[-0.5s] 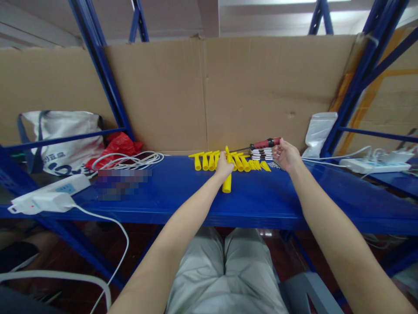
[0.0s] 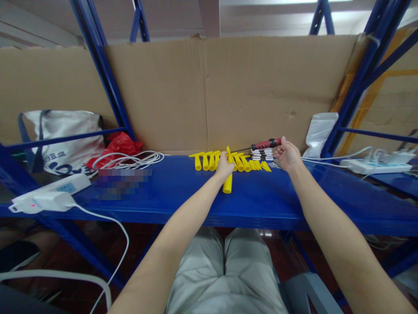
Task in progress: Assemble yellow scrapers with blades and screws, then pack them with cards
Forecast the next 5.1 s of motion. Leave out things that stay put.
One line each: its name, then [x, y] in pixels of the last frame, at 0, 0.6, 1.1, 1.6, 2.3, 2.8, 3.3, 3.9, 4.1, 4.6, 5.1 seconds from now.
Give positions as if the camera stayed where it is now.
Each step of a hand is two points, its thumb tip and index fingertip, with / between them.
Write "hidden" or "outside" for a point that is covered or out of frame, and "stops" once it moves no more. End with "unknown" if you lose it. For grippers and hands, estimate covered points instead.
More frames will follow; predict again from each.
red and black screwdriver: [261, 145] [267, 148] [259, 158] [256, 161] [245, 171] [246, 171] [248, 171] [253, 169] [256, 172] stops
yellow scraper: [228, 174] [229, 175] [231, 177] [230, 175] [232, 178] [232, 178] [233, 178] [236, 173] [236, 175] stops
left hand: [232, 164]/[231, 153] [235, 164]/[233, 153] [237, 166]/[235, 155] [233, 164]/[232, 152] [238, 172]/[237, 159] [235, 168]/[231, 157] [239, 173]/[232, 165] [238, 168]/[233, 162] [238, 169]/[234, 163] [238, 168]/[235, 163] [238, 168]/[238, 167]
right hand: [280, 132]/[283, 144] [286, 132]/[291, 143] [273, 143]/[279, 147] [268, 148]/[275, 149] [258, 166]/[258, 166] [259, 167]/[260, 165] [259, 166]/[259, 165] [262, 164]/[266, 162] [267, 168]/[270, 165] [273, 164]/[274, 167] [290, 164]/[290, 160]

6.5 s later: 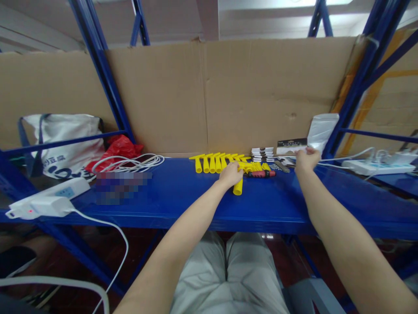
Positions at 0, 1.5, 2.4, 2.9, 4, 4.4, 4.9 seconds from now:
yellow scraper: [239, 179] [220, 162] [226, 164] [251, 178] [263, 185] [257, 182] [259, 183]
black and white packaging card: [292, 147] [255, 150] [243, 164] [241, 162] [244, 170] [240, 169] [239, 171]
left hand: [241, 169]/[240, 168] [219, 151]/[218, 153] [224, 153]/[224, 154] [242, 158]/[242, 158] [239, 167]/[240, 162] [234, 166]/[235, 161] [235, 166]/[235, 162]
right hand: [295, 151]/[307, 148] [262, 146]/[269, 149] [249, 152]/[256, 157] [249, 153]/[254, 158] unknown

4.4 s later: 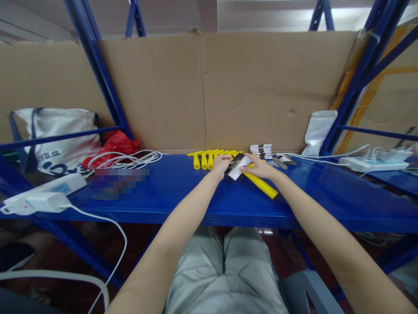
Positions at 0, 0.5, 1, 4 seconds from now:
yellow scraper: [255, 179] [257, 179] [250, 169] [329, 163]
black and white packaging card: [238, 166] [237, 167] [232, 162] [323, 145]
left hand: [232, 163]/[233, 158] [233, 163]/[233, 159] [227, 159]/[226, 155] [243, 169]/[248, 161]
right hand: [238, 167]/[239, 155] [239, 171]/[237, 154] [241, 169]/[239, 156] [322, 156]/[320, 149]

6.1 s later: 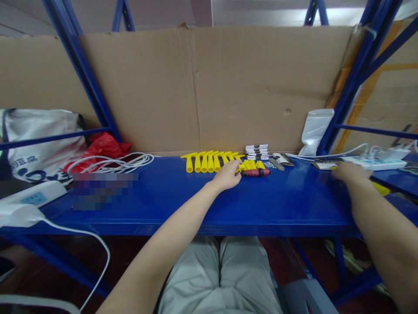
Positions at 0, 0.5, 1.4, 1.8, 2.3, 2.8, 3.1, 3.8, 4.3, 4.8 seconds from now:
yellow scraper: [225, 158] [225, 158] [225, 158] [228, 160] [242, 157] [254, 152] [254, 154] [250, 157] [244, 160] [221, 176]
left hand: [237, 173]/[243, 165] [232, 172]/[236, 168] [234, 174]/[229, 166] [231, 167]/[227, 151] [240, 166]/[250, 148] [250, 176]/[260, 172] [250, 172]/[252, 171] [244, 177]/[242, 166] [240, 173]/[238, 167] [236, 170]/[236, 165]

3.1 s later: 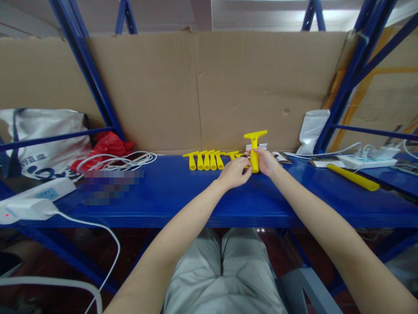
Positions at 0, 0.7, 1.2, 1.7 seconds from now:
yellow scraper: [255, 153] [251, 155] [245, 158] [223, 173]
left hand: [251, 169]/[252, 168] [245, 174]/[243, 164] [241, 171]/[239, 165] [237, 168]/[237, 163]
right hand: [252, 150]/[251, 147] [256, 142]/[251, 144] [254, 147]/[255, 147] [243, 163]/[244, 168]

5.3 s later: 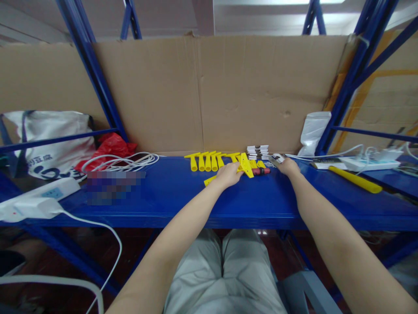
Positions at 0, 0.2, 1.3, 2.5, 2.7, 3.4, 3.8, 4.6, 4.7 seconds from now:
metal scraper blade: hidden hidden [239, 156] [244, 158] [244, 158] [244, 162] [243, 161] [247, 163] [250, 166]
left hand: [242, 172]/[239, 168] [242, 172]/[239, 168] [236, 166]/[231, 151] [238, 166]/[242, 157] [237, 166]/[241, 157] [238, 169]/[240, 158] [238, 169]/[242, 160] [241, 170]/[246, 161] [244, 171]/[249, 163]

